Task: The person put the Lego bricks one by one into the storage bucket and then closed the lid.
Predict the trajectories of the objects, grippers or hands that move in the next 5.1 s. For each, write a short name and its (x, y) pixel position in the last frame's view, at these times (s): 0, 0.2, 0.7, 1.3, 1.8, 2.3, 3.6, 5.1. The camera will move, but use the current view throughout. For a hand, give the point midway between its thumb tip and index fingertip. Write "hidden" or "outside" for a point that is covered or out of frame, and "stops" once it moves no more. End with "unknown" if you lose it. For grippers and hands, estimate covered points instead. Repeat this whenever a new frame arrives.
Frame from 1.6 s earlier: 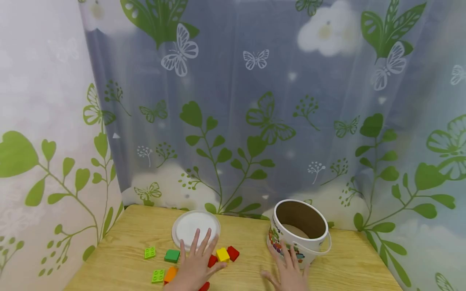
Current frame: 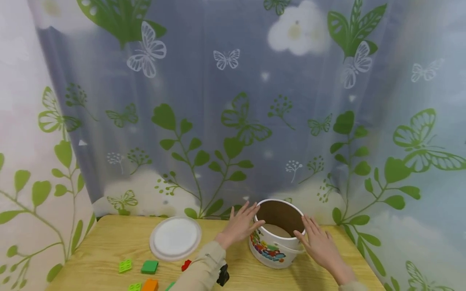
white printed storage bucket: (277, 234) (277, 234) (276, 236) (272, 242) (269, 249) (265, 255) (260, 262) (258, 261)
left hand: (260, 210) (260, 210) (259, 213) (254, 220) (250, 228) (245, 237) (238, 246) (185, 241)
right hand: (296, 220) (295, 220) (295, 221) (293, 226) (289, 231) (285, 237) (280, 246) unknown

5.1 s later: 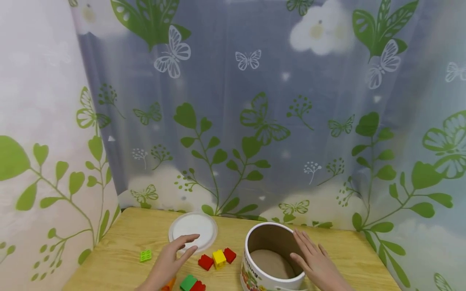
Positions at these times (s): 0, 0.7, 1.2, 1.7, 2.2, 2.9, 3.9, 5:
orange Lego brick: (170, 283) (170, 283) (167, 279) (174, 264) (196, 247) (236, 234) (268, 236) (285, 275)
left hand: (203, 236) (191, 263) (180, 273) (185, 259) (207, 242) (244, 231) (273, 233) (266, 221)

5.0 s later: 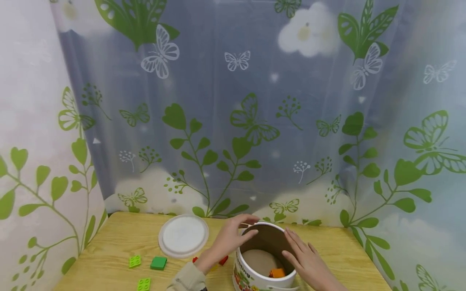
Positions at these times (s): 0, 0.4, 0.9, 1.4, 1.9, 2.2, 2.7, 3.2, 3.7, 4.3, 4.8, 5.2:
lime green Lego brick: (144, 285) (144, 285) (144, 285) (144, 285) (144, 285) (143, 285) (144, 286) (158, 261) (181, 241) (214, 230) (245, 227) (260, 231)
left hand: (257, 221) (236, 219) (202, 224) (175, 238) (158, 258) (157, 271) (157, 275) (167, 253) (190, 235) (221, 225) (248, 223) (263, 227)

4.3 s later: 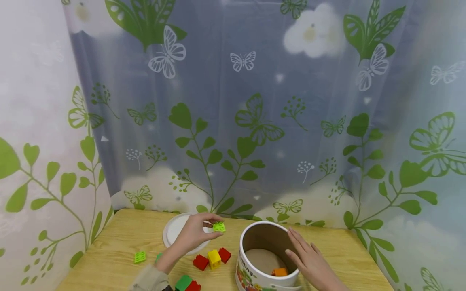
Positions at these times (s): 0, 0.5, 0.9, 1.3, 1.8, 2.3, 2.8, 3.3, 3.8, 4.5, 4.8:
lime green Lego brick: (218, 227) (248, 225) (264, 230) (266, 233) (263, 237) (256, 253) stops
left hand: (225, 223) (252, 222) (266, 226) (268, 229) (267, 228) (254, 215) (232, 217) (216, 230) (199, 256) (192, 277) (190, 272)

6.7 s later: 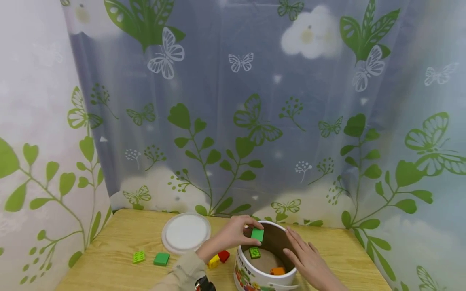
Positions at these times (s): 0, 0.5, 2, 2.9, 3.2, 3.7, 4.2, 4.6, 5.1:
green Lego brick: (257, 235) (270, 241) (267, 264) stops
red Lego brick: (192, 287) (192, 287) (192, 287) (192, 287) (192, 287) (194, 283) (194, 277) stops
light blue Lego brick: hidden hidden hidden hidden hidden outside (203, 288) (204, 284) (204, 284)
left hand: (261, 231) (273, 239) (216, 243) outside outside outside (200, 289) outside (200, 277)

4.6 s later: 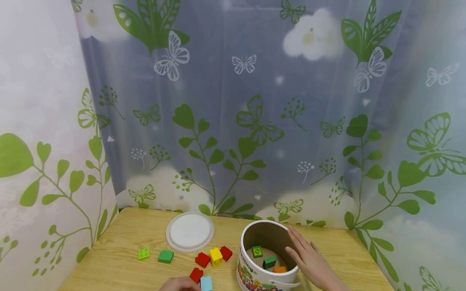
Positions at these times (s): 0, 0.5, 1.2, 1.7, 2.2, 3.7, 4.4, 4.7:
red Lego brick: hidden (196, 282) (213, 245) (236, 235) (259, 232) (269, 255) stops
left hand: (201, 288) (203, 275) (219, 241) (240, 231) (262, 228) (250, 219) (223, 236) (213, 249)

